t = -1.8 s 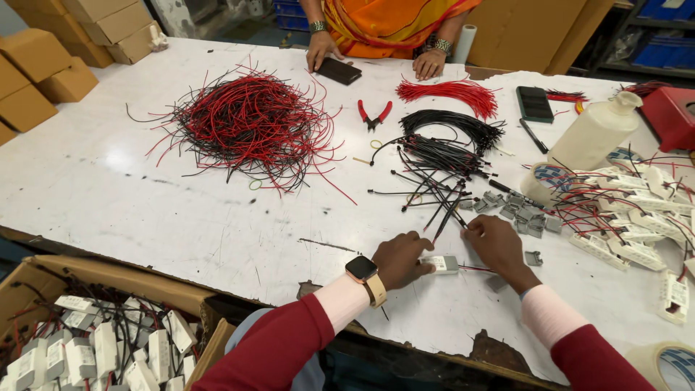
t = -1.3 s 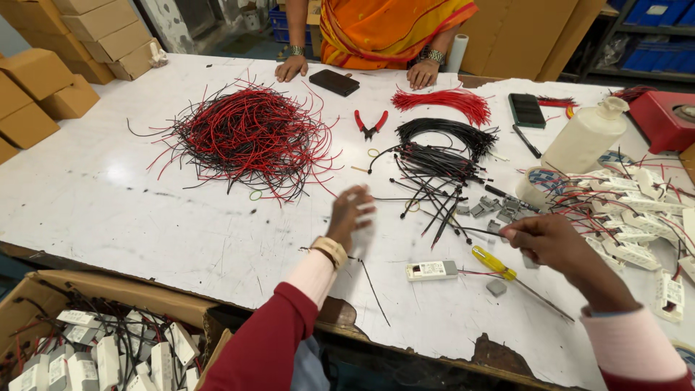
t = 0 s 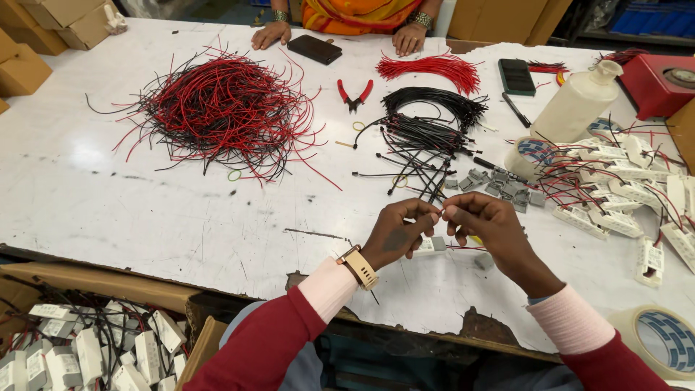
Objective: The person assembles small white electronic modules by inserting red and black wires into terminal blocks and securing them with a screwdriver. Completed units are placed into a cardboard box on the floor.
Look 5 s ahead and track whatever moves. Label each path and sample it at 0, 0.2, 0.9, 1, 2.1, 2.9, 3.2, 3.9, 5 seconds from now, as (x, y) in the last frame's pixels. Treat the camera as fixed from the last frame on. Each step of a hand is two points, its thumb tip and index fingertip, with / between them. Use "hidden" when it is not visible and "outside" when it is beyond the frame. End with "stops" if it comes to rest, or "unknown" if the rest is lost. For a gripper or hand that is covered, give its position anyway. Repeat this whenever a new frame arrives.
yellow-handled screwdriver: (488, 263) (488, 263) (488, 263) (488, 263) (488, 263) (487, 241) (483, 240) (503, 210) (437, 203)
short black connector cable: (441, 213) (441, 215) (442, 219) (443, 219) (437, 216) (404, 242) (396, 226) (382, 199) (402, 248)
left hand: (434, 218)/(437, 219) (437, 220)/(437, 226) (436, 217)/(437, 226) (437, 217)/(437, 227) (433, 218)/(431, 224) (414, 263)/(405, 243) (407, 237)/(403, 228) (388, 208)/(386, 206) (405, 253)/(401, 252)
right hand: (453, 211)/(444, 211) (450, 216)/(444, 220) (452, 224)/(445, 228) (455, 222)/(448, 226) (448, 219)/(443, 228) (486, 235)/(490, 228) (484, 238)/(485, 232) (496, 212)/(510, 199) (458, 183)/(462, 212)

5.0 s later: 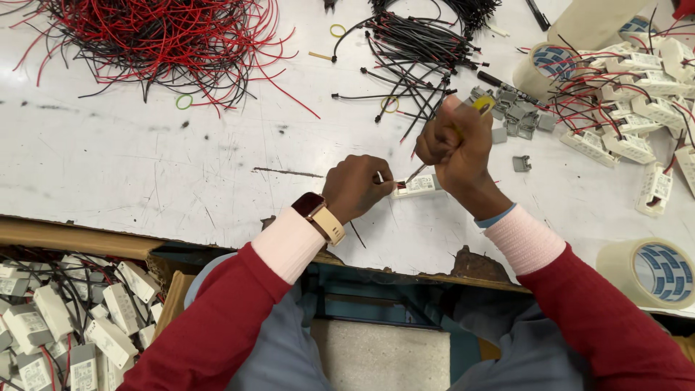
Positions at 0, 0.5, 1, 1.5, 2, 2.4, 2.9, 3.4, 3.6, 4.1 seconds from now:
right hand: (457, 100)/(460, 137) (464, 97)/(457, 145) (454, 99)/(459, 143) (451, 100)/(457, 144) (442, 110)/(450, 146) (438, 111)/(449, 144) (442, 107)/(455, 145) stops

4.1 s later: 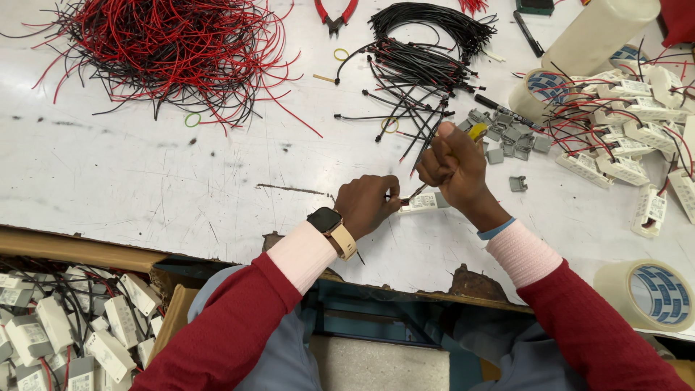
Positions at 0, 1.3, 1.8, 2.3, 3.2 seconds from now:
yellow-handled screwdriver: (448, 161) (449, 162) (447, 163) (447, 165) (490, 133)
right hand: (449, 125)/(460, 162) (448, 128)/(457, 162) (444, 133)/(454, 164) (447, 133)/(455, 166) (458, 138)/(482, 166)

